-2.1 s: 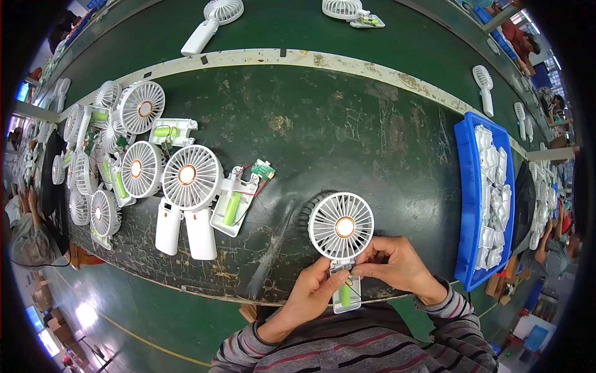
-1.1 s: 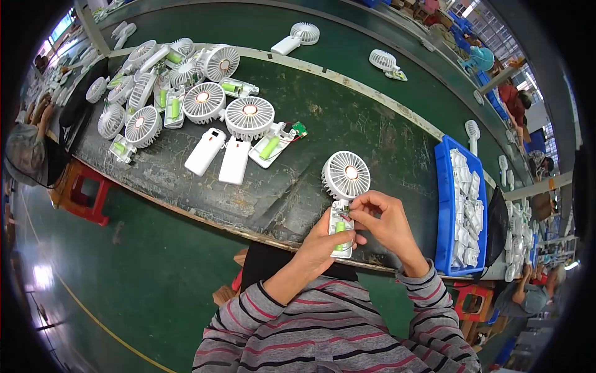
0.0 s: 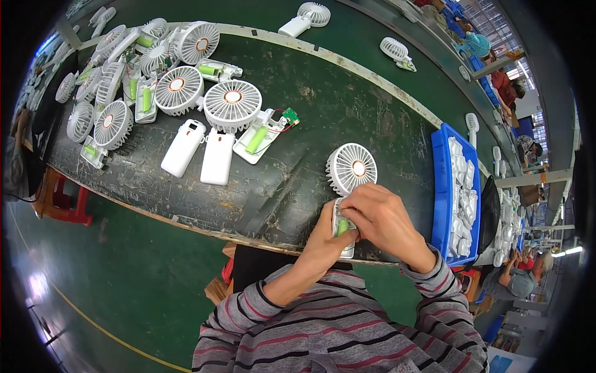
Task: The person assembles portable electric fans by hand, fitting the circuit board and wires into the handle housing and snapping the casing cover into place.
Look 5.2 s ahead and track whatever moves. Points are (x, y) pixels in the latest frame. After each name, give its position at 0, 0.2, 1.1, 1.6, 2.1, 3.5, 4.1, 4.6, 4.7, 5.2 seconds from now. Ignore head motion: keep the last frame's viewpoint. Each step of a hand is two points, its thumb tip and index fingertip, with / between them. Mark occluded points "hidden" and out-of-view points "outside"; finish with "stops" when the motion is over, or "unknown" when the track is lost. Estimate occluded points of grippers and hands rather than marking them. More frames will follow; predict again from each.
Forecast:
white handheld fan with green battery: (349, 186) (349, 183) (351, 188) (352, 189) (345, 182) (320, 171) (323, 172) (322, 170) (324, 172) (337, 167)
white plastic handle cover: hidden hidden hidden hidden hidden hidden (456, 155) (381, 179) (381, 179) (385, 189)
left hand: (356, 232)/(351, 202) (350, 217)/(348, 197) (348, 200)/(352, 204) (349, 202)/(353, 203) (346, 191)/(353, 194) (327, 179)/(333, 178) (339, 192)/(335, 179) (336, 190)/(333, 177) (337, 190)/(334, 177) (335, 171)/(349, 171)
right hand: (352, 211)/(352, 205) (368, 207)/(366, 200) (359, 210)/(357, 200) (360, 210)/(358, 202) (358, 216)/(362, 204) (449, 154)/(456, 154) (460, 164)/(467, 154) (393, 198)/(396, 171) (381, 201)/(389, 173) (387, 210)/(398, 183)

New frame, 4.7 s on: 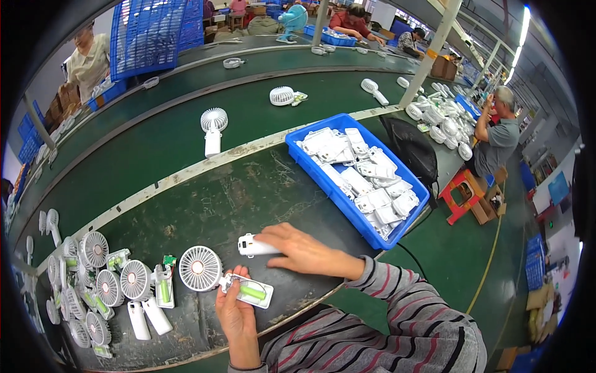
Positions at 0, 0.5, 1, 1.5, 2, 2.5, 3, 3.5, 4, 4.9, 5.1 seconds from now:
white handheld fan with green battery: (217, 276) (222, 266) (224, 268) (228, 265) (247, 237) (257, 221) (259, 218) (268, 206) (235, 239) (177, 301) (175, 293)
white plastic handle cover: (259, 245) (257, 257) (255, 276) (257, 273) (278, 255) (283, 238) (288, 233) (288, 229) (266, 257) (223, 312) (226, 308)
white fan with dangling open handle: (286, 96) (286, 96) (286, 96) (286, 96) (286, 96) (314, 92) (321, 94) (225, 54) (136, 254) (138, 244) (138, 244)
left hand: (235, 281)/(229, 271) (221, 271)/(234, 259) (247, 268)/(243, 257) (251, 266)/(247, 255) (271, 246)/(262, 231) (278, 233)/(274, 219) (281, 228)/(276, 216) (285, 220)/(285, 204) (253, 247)/(254, 230) (204, 313)/(188, 285) (206, 314)/(189, 277)
right hand: (275, 258)/(260, 235) (275, 268)/(260, 245) (273, 288)/(253, 269) (278, 288)/(258, 267) (272, 117)/(272, 108) (313, 102)/(309, 84) (313, 101)/(314, 89) (231, 42)/(230, 33) (123, 231)/(117, 216) (213, 315)/(221, 308) (226, 315)/(222, 304)

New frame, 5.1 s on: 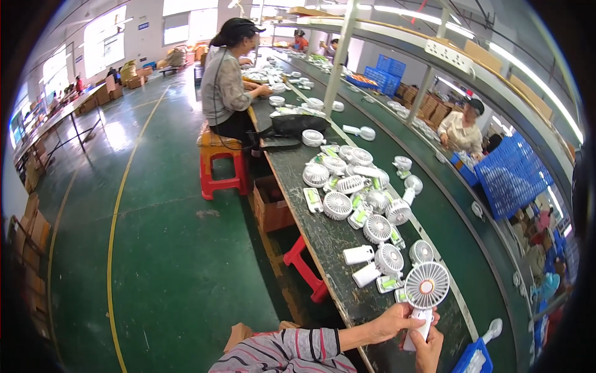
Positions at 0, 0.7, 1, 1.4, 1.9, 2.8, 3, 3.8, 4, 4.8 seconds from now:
white handheld fan with green battery: (424, 299) (452, 294) (440, 291) (439, 285) (444, 286) (437, 289) (437, 291) (434, 269) (431, 269) (438, 276)
white plastic handle cover: (417, 331) (422, 324) (418, 323) (419, 316) (422, 319) (421, 320) (423, 321) (414, 303) (410, 304) (414, 301)
left hand: (423, 321)/(434, 307) (430, 321)/(437, 308) (427, 321)/(428, 304) (429, 316)/(430, 309) (427, 317)/(426, 320) (427, 326)/(423, 327) (428, 332)/(425, 326) (427, 299)/(422, 302) (420, 301)/(416, 300) (423, 303)/(421, 288)
right hand: (411, 332)/(412, 328) (410, 329)/(409, 323) (416, 317)/(420, 312) (413, 319)/(425, 314) (414, 322)/(411, 320) (406, 329)/(408, 325) (404, 332)/(409, 326) (402, 309)/(402, 308) (395, 307)/(399, 303) (405, 301)/(410, 298)

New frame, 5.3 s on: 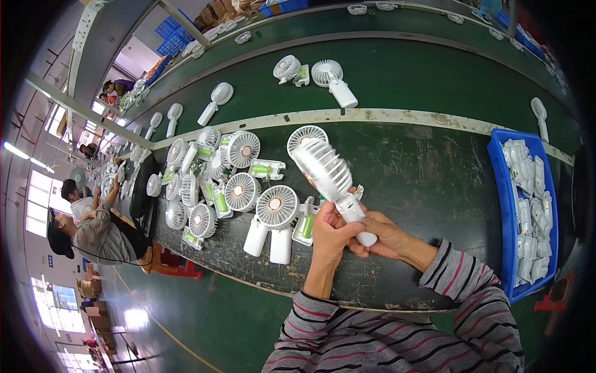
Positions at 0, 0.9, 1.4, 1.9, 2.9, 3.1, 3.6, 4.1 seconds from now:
white handheld fan with green battery: (332, 185) (339, 187) (372, 143) (445, 73) (464, 72) stops
white plastic handle cover: (358, 221) (364, 217) (384, 177) (441, 84) hidden hidden (472, 130) (472, 130)
white fan with dangling open handle: (291, 70) (291, 70) (291, 70) (291, 70) (337, 65) (334, 73) (331, 17) (236, 236)
left hand: (363, 223)/(353, 191) (352, 206)/(350, 192) (358, 206)/(345, 179) (362, 206)/(353, 184) (359, 200)/(353, 217) (361, 198)/(356, 215) (366, 212)/(362, 220) (360, 258)/(345, 247)
right hand: (365, 215)/(345, 224) (372, 193)/(345, 217) (392, 161)/(370, 173) (448, 83)/(456, 79) (347, 65)/(347, 49) (352, 74)/(345, 54) outside (398, 117)/(395, 51)

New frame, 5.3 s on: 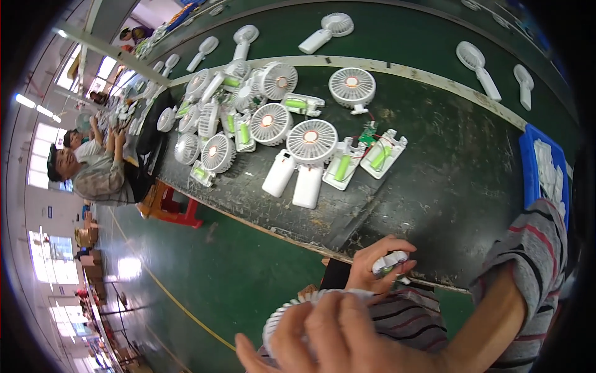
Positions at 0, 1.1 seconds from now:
white fan with dangling open handle: (312, 306) (248, 314)
left hand: (410, 264)/(411, 247) (234, 289)/(230, 275)
right hand: (294, 339)/(257, 319) (340, 236)/(325, 235)

